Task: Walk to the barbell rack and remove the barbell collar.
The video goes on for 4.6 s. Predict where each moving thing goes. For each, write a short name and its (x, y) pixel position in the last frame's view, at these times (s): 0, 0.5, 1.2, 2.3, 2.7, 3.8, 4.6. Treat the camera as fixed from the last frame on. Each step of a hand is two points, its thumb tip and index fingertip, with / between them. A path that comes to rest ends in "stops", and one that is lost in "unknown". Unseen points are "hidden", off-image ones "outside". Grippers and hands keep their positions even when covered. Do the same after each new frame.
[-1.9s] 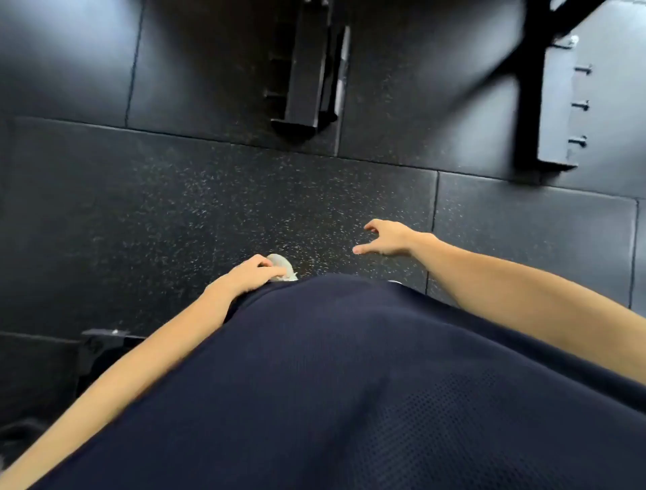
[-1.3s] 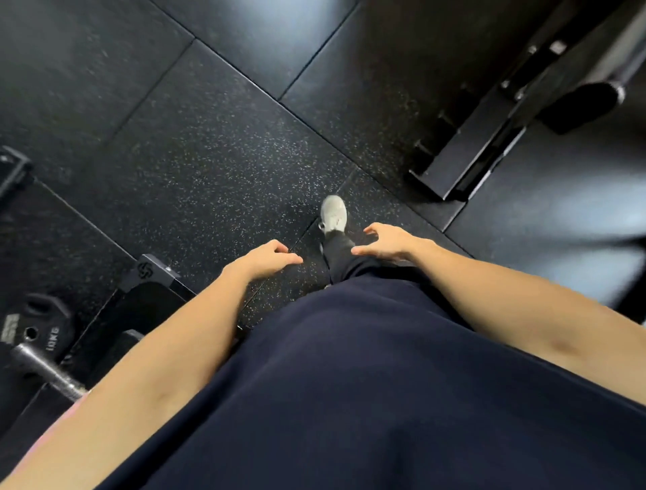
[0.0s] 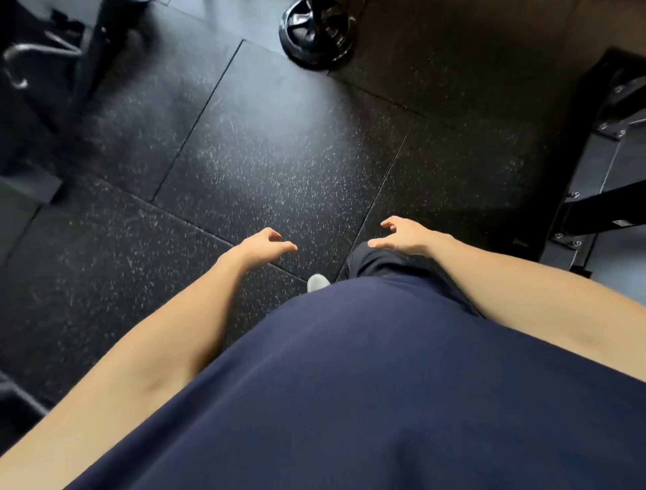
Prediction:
left hand: (299, 237)/(281, 231) (321, 64)/(307, 64) outside outside outside unknown
right hand: (366, 238)/(381, 220) (367, 89)/(384, 86) (447, 21)/(470, 47) outside outside unknown

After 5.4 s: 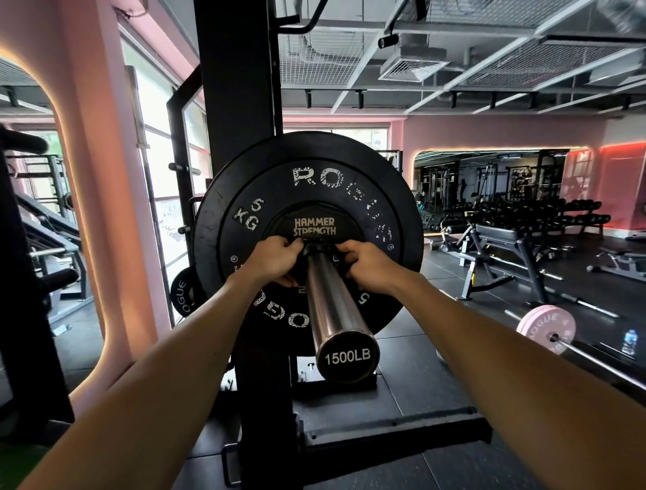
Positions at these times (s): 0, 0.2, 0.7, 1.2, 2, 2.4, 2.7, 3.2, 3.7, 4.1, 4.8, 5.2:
black barbell collar: (318, 253) (319, 252) (321, 253) (321, 254) (318, 251) (315, 250) (321, 255) (323, 260) (332, 295) (364, 380) outside outside
left hand: (302, 239)/(298, 258) (302, 238)/(298, 257) (306, 235)/(298, 254) (302, 235)/(296, 252) (319, 230)/(304, 243) (317, 234)/(299, 241) (307, 241)/(296, 250) (309, 250)/(304, 257) (320, 282)/(314, 288) (368, 367)/(353, 353) unknown
right hand: (357, 269)/(334, 250) (356, 270)/(335, 248) (354, 275)/(337, 252) (349, 267)/(338, 271) (324, 226)/(335, 235) (325, 228)/(333, 244) (351, 233)/(345, 253) (356, 253)/(351, 264) (385, 284)/(380, 300) (452, 347)/(457, 378) outside outside

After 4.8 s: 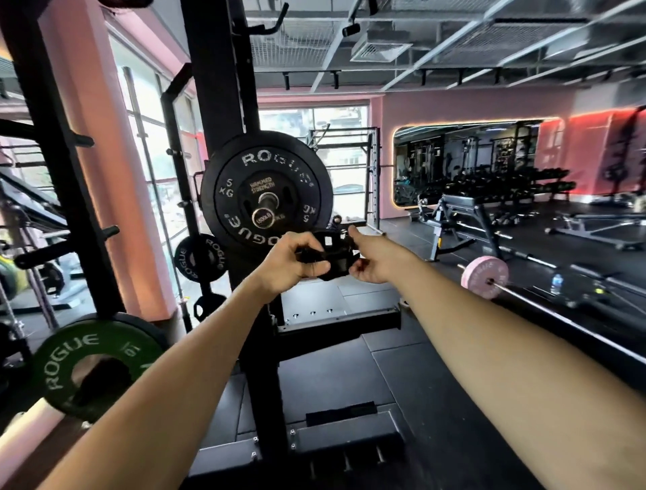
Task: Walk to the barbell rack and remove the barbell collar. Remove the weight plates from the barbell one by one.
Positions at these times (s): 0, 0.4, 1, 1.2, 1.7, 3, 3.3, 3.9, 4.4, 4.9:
black barbell collar: (329, 254) (374, 255) (385, 261) (381, 268) (377, 305) stops
left hand: (328, 273)/(324, 262) (382, 274)/(374, 237) (395, 265)/(385, 242) (388, 269)/(381, 248) (378, 293)/(374, 278) (381, 304)/(371, 288) (383, 302)/(369, 281) (317, 306)/(299, 274) (246, 286)/(230, 242) (234, 217)/(226, 196)
right hand: (350, 228)/(351, 245) (401, 233)/(397, 248) (402, 240)/(403, 247) (394, 248)/(396, 251) (383, 281)/(384, 284) (388, 299)/(391, 290) (392, 301)/(394, 285) (331, 304)/(337, 272) (289, 284)/(299, 245) (297, 217)/(304, 192)

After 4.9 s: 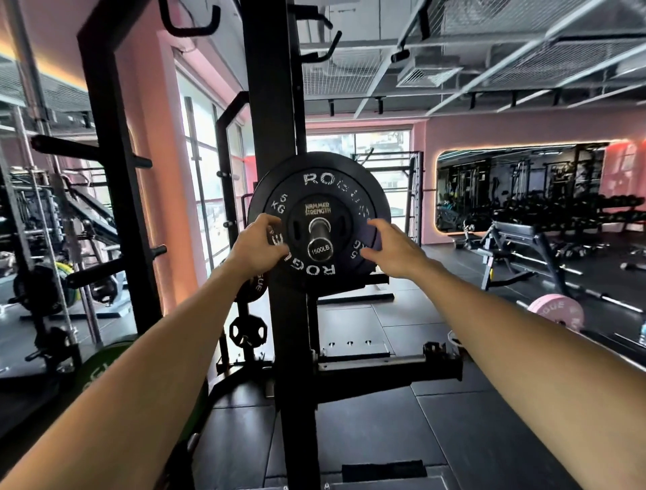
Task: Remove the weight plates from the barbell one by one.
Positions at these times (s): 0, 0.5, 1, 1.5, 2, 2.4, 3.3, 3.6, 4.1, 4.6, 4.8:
small black 2.5 kg Hammer Strength plate: (319, 225) (318, 225) (321, 229) (320, 233) (320, 250) (246, 242) outside outside (7, 196) (37, 144) (54, 143)
left hand: (288, 248)/(280, 223) (288, 228)/(282, 215) (295, 227)/(285, 215) (292, 231)/(284, 222) (277, 242)/(270, 237) (185, 232)/(178, 224) outside outside outside outside (12, 133)/(13, 129)
right hand: (361, 250)/(369, 220) (343, 225)/(352, 209) (342, 224)/(348, 211) (342, 229)/(352, 217) (352, 234)/(360, 227) (279, 225)/(291, 212) outside outside (11, 181)/(26, 179) (49, 136)/(41, 140) (68, 137)/(63, 141)

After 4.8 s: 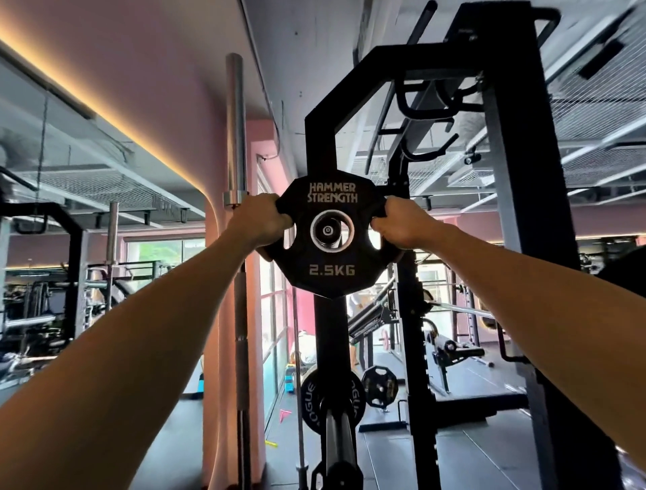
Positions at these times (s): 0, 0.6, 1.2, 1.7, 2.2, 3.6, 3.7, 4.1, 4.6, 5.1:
small black 2.5 kg Hammer Strength plate: (332, 231) (327, 246) stops
large black 5 kg Rogue plate: (626, 271) (626, 271) (626, 271) (626, 271) (626, 271) (626, 271) (626, 271) (626, 271) outside outside
left hand: (288, 217)/(280, 212) (293, 234)/(288, 231) (297, 246)/(290, 238) (354, 330)/(337, 308) (571, 355)/(530, 317) outside outside outside/(587, 280) outside/(575, 288) outside/(610, 294)
right hand: (375, 222)/(387, 227) (357, 236)/(364, 236) (356, 247)/(367, 233) (381, 317)/(393, 291) (620, 355)/(642, 310) outside outside outside outside outside

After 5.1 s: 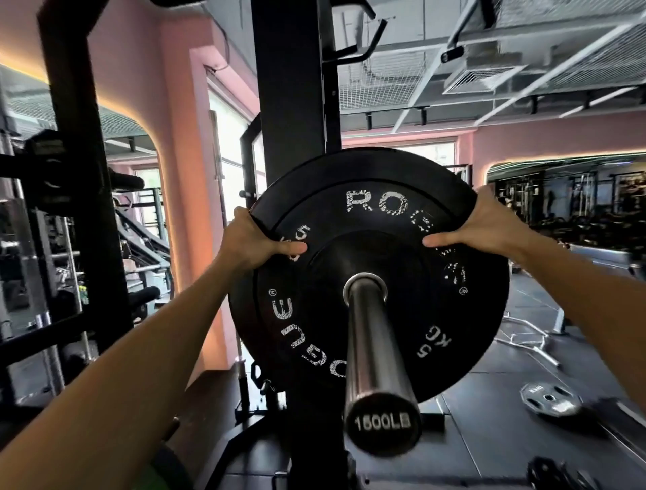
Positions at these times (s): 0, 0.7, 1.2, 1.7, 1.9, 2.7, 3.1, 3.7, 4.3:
large black 5 kg Rogue plate: (365, 285) (386, 413) outside outside outside outside outside outside outside
left hand: (305, 248)/(261, 217) (224, 316)/(194, 260) outside unknown
right hand: (426, 243)/(458, 204) (566, 320)/(576, 206) (472, 376)/(463, 214) (141, 382)/(236, 222) outside/(134, 213) outside outside outside outside/(6, 300)

